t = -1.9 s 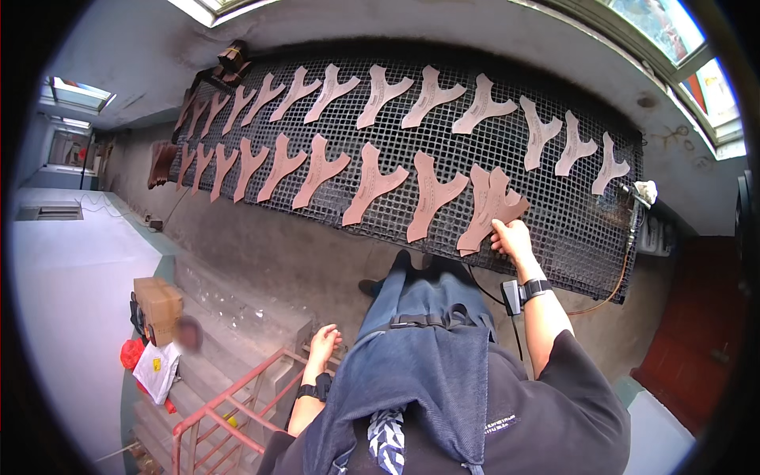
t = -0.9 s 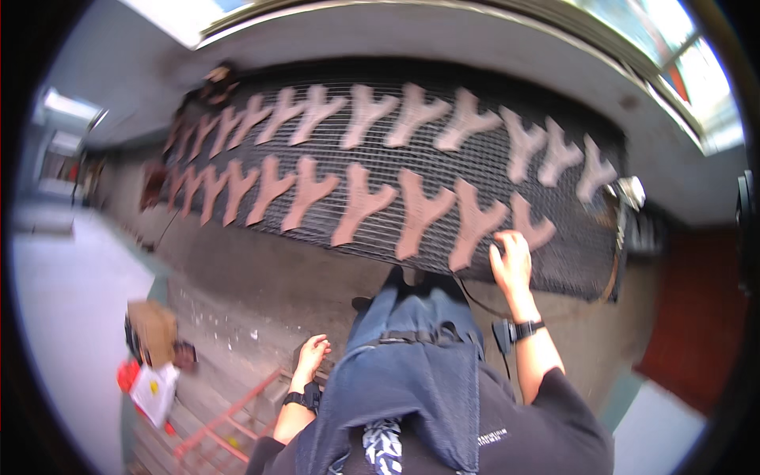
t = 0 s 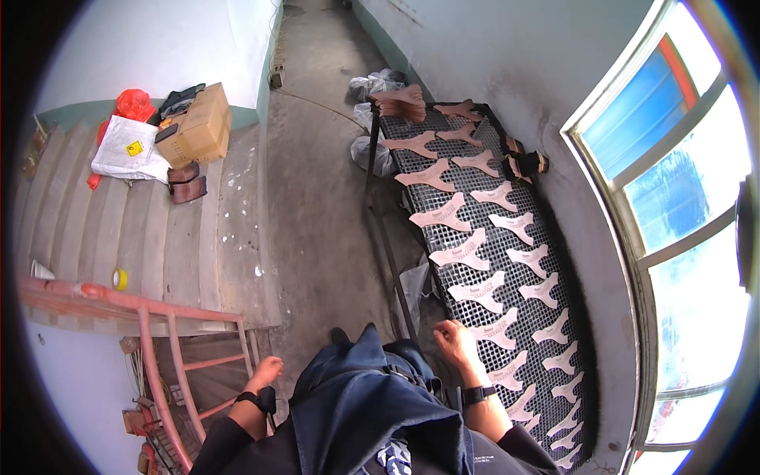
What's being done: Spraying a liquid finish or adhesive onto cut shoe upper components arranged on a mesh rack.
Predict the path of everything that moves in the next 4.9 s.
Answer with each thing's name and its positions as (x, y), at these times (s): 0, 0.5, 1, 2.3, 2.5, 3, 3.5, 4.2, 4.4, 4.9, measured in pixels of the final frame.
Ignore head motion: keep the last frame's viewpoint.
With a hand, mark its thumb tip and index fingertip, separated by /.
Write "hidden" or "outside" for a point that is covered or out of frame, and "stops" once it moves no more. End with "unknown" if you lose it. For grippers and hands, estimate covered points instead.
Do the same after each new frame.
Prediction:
bunch of brown leather pieces: hidden hidden hidden (397, 152) (403, 211) (411, 397) (411, 474) outside outside (519, 449)
Y-shaped brown leather piece: hidden hidden hidden hidden hidden hidden hidden outside outside (516, 474)
left hand: (282, 363)/(281, 361) (269, 343)/(271, 342) (239, 285)/(243, 283) (387, 161)/(400, 174) (372, 215)/(394, 231) (405, 391)/(415, 401) (405, 470)/(402, 472) outside outside (511, 457)/(507, 455)
right hand: (436, 332)/(438, 328) (419, 223)/(421, 220) (437, 124)/(441, 111) (370, 182)/(399, 177) (371, 224)/(391, 237) (391, 405)/(393, 406) outside/(397, 473) outside outside outside

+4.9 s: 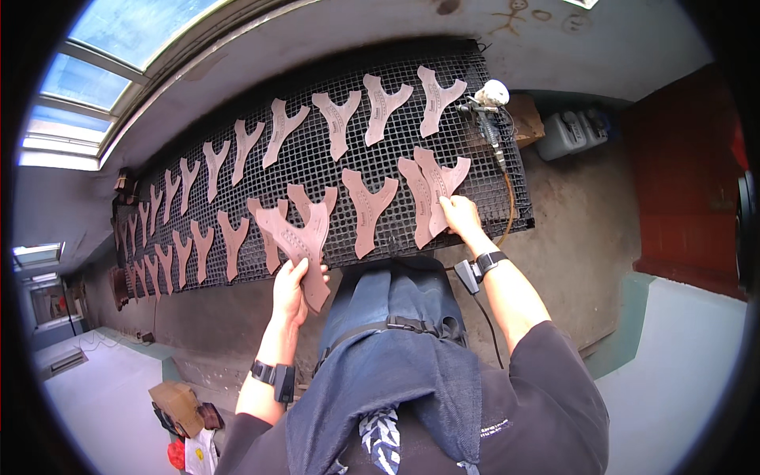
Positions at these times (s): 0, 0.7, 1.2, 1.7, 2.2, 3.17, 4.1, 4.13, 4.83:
bunch of brown leather pieces: (302, 242) (302, 290) (296, 314) (302, 304) (313, 309) (321, 332) (392, 293) (392, 286) (339, 309)
Y-shaped brown leather piece: (442, 180) (475, 181) (477, 168) (475, 185) (472, 193) (487, 194) stops
spray gun with white cup and hose: (486, 104) (486, 104) (486, 104) (486, 104) (486, 104) (486, 104) (503, 99) (508, 99) (571, 213)
left hand: (304, 259)/(312, 257) (308, 304)/(313, 296) (304, 328)/(308, 318) (311, 317)/(314, 306) (323, 322)/(325, 311) (353, 343)/(336, 318) (406, 299)/(404, 277) (406, 296)/(406, 276) (352, 315)/(371, 303)
right hand: (440, 200)/(450, 211) (482, 193)/(472, 201) (488, 175)/(474, 177) (483, 199)/(471, 206) (473, 206)/(477, 174) (489, 146)/(497, 125) (481, 81)/(470, 102) (488, 79)/(475, 101) (552, 226)/(547, 234)

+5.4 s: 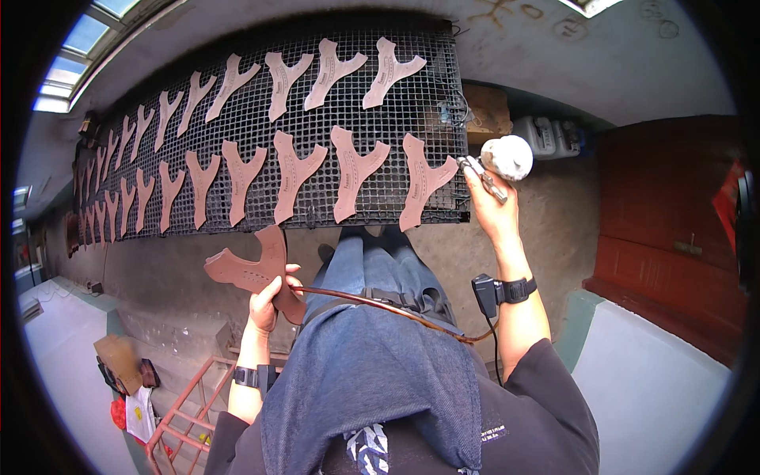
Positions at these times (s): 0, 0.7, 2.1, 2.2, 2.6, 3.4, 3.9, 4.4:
bunch of brown leather pieces: (260, 273) (262, 279) (262, 279) (261, 279) (262, 285) (251, 284) (231, 287) (227, 281)
spray gun with white cup and hose: (499, 165) (500, 141) (467, 199) (471, 193) (518, 161) (449, 239) (465, 179) (423, 122)
left hand: (278, 278)/(294, 267) (281, 284)/(295, 273) (280, 286)/(294, 274) (280, 286)/(293, 274) (281, 288)/(294, 276) (268, 293)/(281, 281) (246, 293)/(259, 281) (244, 286)/(255, 274)
right hand: (468, 175)/(473, 177) (470, 150)/(477, 157) (445, 223)/(456, 228) (448, 217)/(458, 221) (490, 172)/(496, 178) (422, 268)/(431, 264) (433, 195)/(442, 191) (392, 141)/(401, 143)

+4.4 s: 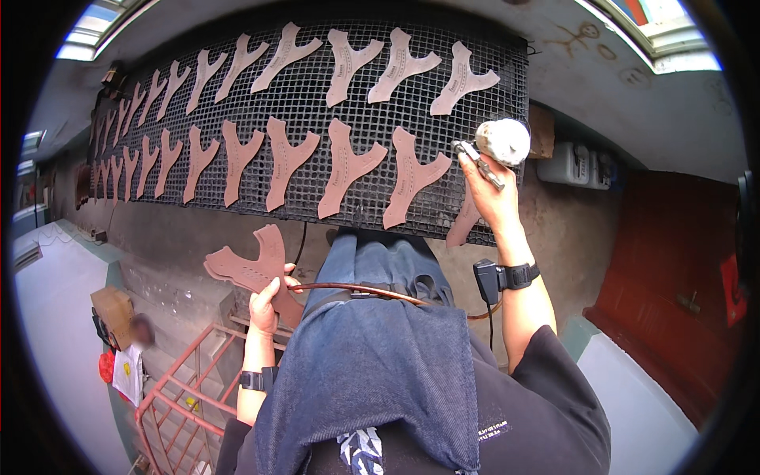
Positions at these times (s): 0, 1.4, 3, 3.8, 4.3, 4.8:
bunch of brown leather pieces: (258, 271) (246, 274) (245, 262) (200, 265) (204, 255) (201, 265)
spray gun with white cup and hose: (495, 148) (438, 209) (479, 197) (412, 172) (410, 151) (392, 107)
left hand: (277, 279)/(288, 266) (263, 282)/(277, 268) (259, 272)/(273, 261) (213, 273)/(228, 261) (217, 262)/(232, 251) (214, 272)/(228, 260)
right hand: (462, 161)/(468, 163) (411, 237)/(419, 231) (447, 214)/(453, 211) (372, 189)/(385, 184) (374, 170)/(388, 168) (357, 128)/(371, 132)

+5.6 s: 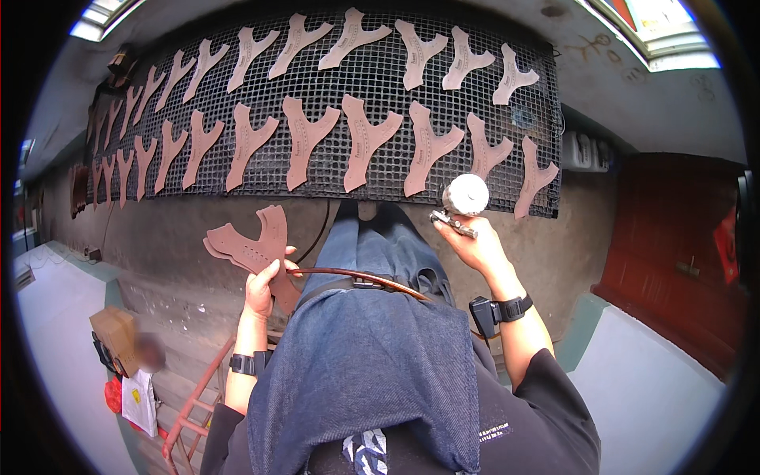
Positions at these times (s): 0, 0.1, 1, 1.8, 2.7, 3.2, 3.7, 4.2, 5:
bunch of brown leather pieces: (258, 252) (260, 249) hidden (220, 244) (207, 236) (207, 232) (205, 243) (207, 237) (207, 228)
spray gun with white cup and hose: (462, 203) (468, 201) (516, 127) (462, 184) (419, 104) (435, 86) (401, 124) (405, 195) (461, 109)
right hand: (438, 230)/(444, 227) (444, 226)/(450, 223) (487, 142)/(491, 142) (430, 198)/(436, 198) (387, 126)/(398, 127) (398, 102)/(407, 104) (371, 151)/(380, 148) (376, 220)/(385, 216) (427, 118)/(435, 123)

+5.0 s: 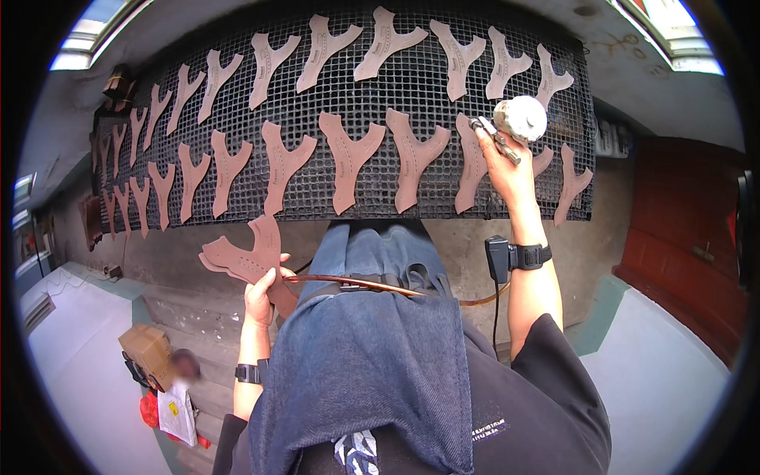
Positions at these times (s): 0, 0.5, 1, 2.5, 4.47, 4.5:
bunch of brown leather pieces: (252, 261) (228, 264) (203, 269) (209, 263) (167, 262) (168, 261)
spray gun with white cup and hose: (512, 127) (448, 153) (402, 123) (390, 214) (312, 133) (312, 135)
left hand: (271, 269)/(283, 256) (242, 273)/(256, 258) (216, 277)/(230, 263) (221, 272)/(235, 259) (176, 268)/(190, 257) (177, 268)/(190, 257)
right hand: (480, 137)/(485, 140) (411, 172)/(418, 167) (365, 148)/(379, 143) (362, 240)/(375, 235) (282, 159)/(301, 157) (284, 163)/(303, 161)

